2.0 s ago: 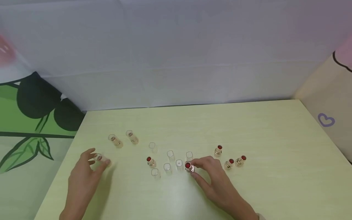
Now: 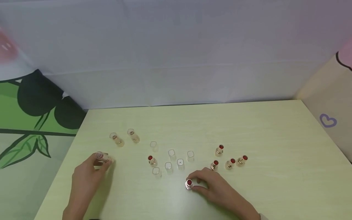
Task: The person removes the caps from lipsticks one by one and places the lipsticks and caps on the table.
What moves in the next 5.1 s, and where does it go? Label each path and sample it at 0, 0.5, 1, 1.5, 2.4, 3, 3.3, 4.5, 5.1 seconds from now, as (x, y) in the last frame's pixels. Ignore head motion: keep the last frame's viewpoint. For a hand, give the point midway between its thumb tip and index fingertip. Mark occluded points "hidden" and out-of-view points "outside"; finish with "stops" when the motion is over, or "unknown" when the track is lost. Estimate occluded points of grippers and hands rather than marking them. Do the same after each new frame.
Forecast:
rose-gold lipstick with red tip: (106, 158) (117, 156) (150, 162) (178, 175) (182, 174) (183, 174) (188, 168) (201, 153) (203, 153)
clear lipstick cap: (101, 156) (111, 155) (142, 162) (170, 174) (173, 175) (172, 175) (167, 170) (178, 167) (179, 172)
left hand: (105, 159) (119, 157) (150, 163) (176, 176) (177, 174) (177, 174) (172, 170) (175, 170) (176, 174)
right hand: (184, 185) (185, 181) (180, 176) (175, 177) (180, 176) (180, 175) (185, 170) (196, 154) (196, 155)

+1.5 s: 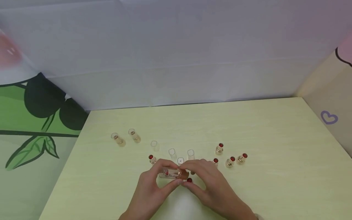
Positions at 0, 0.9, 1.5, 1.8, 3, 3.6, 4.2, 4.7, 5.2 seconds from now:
rose-gold lipstick with red tip: (178, 174) (182, 173) (183, 173) (188, 167) (199, 153) (201, 153) (201, 153) (203, 153) (207, 154)
clear lipstick cap: (170, 173) (173, 173) (172, 173) (167, 169) (178, 166) (180, 171) (179, 174) stops
right hand: (176, 176) (180, 174) (181, 174) (185, 169) (195, 153) (196, 154) (196, 153) (197, 154) (199, 155)

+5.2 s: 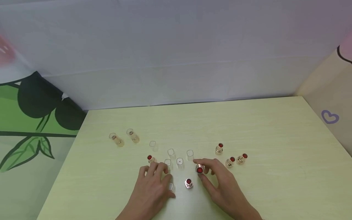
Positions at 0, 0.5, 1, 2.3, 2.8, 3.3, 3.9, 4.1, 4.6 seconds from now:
rose-gold lipstick with red tip: (200, 169) (200, 171) (199, 175) (203, 184) stops
rose-gold lipstick with red tip: (134, 137) (134, 137) (134, 137) (133, 139) (133, 136) (142, 135) (168, 149) (176, 156) (185, 164)
clear lipstick cap: (131, 133) (131, 133) (131, 133) (128, 133) (126, 132) (134, 137) (161, 151) (168, 157) (177, 164)
left hand: (167, 188) (152, 166) (129, 140) (126, 136) (125, 136) (135, 135) (158, 151) (164, 157) (172, 166)
right hand: (192, 169) (194, 171) (192, 175) (197, 186) (197, 184) (196, 182) (191, 165) (186, 162) (182, 165)

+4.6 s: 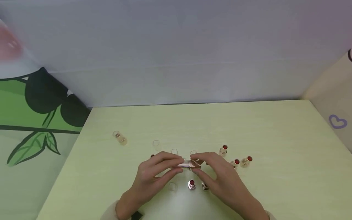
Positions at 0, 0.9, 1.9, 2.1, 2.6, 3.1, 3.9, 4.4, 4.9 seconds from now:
rose-gold lipstick with red tip: (189, 164) (189, 164) (189, 164) (189, 164) (194, 159) (201, 157) (213, 166) (218, 170) (216, 184)
clear lipstick cap: (181, 164) (180, 164) (180, 164) (180, 164) (173, 159) (172, 157) (174, 151) (172, 150) (164, 152)
left hand: (178, 167) (177, 166) (177, 166) (176, 166) (168, 160) (166, 157) (168, 153) (167, 151) (160, 153)
right hand: (187, 166) (186, 166) (187, 166) (187, 166) (193, 162) (197, 159) (206, 168) (211, 171) (210, 183)

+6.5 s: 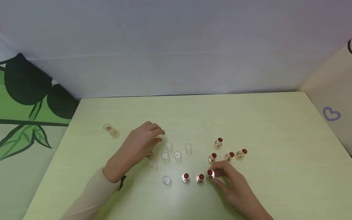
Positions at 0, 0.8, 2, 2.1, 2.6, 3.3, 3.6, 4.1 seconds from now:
left hand: (157, 138) (158, 140) (149, 133) (144, 131) (115, 128) (110, 128) (109, 129) (114, 127)

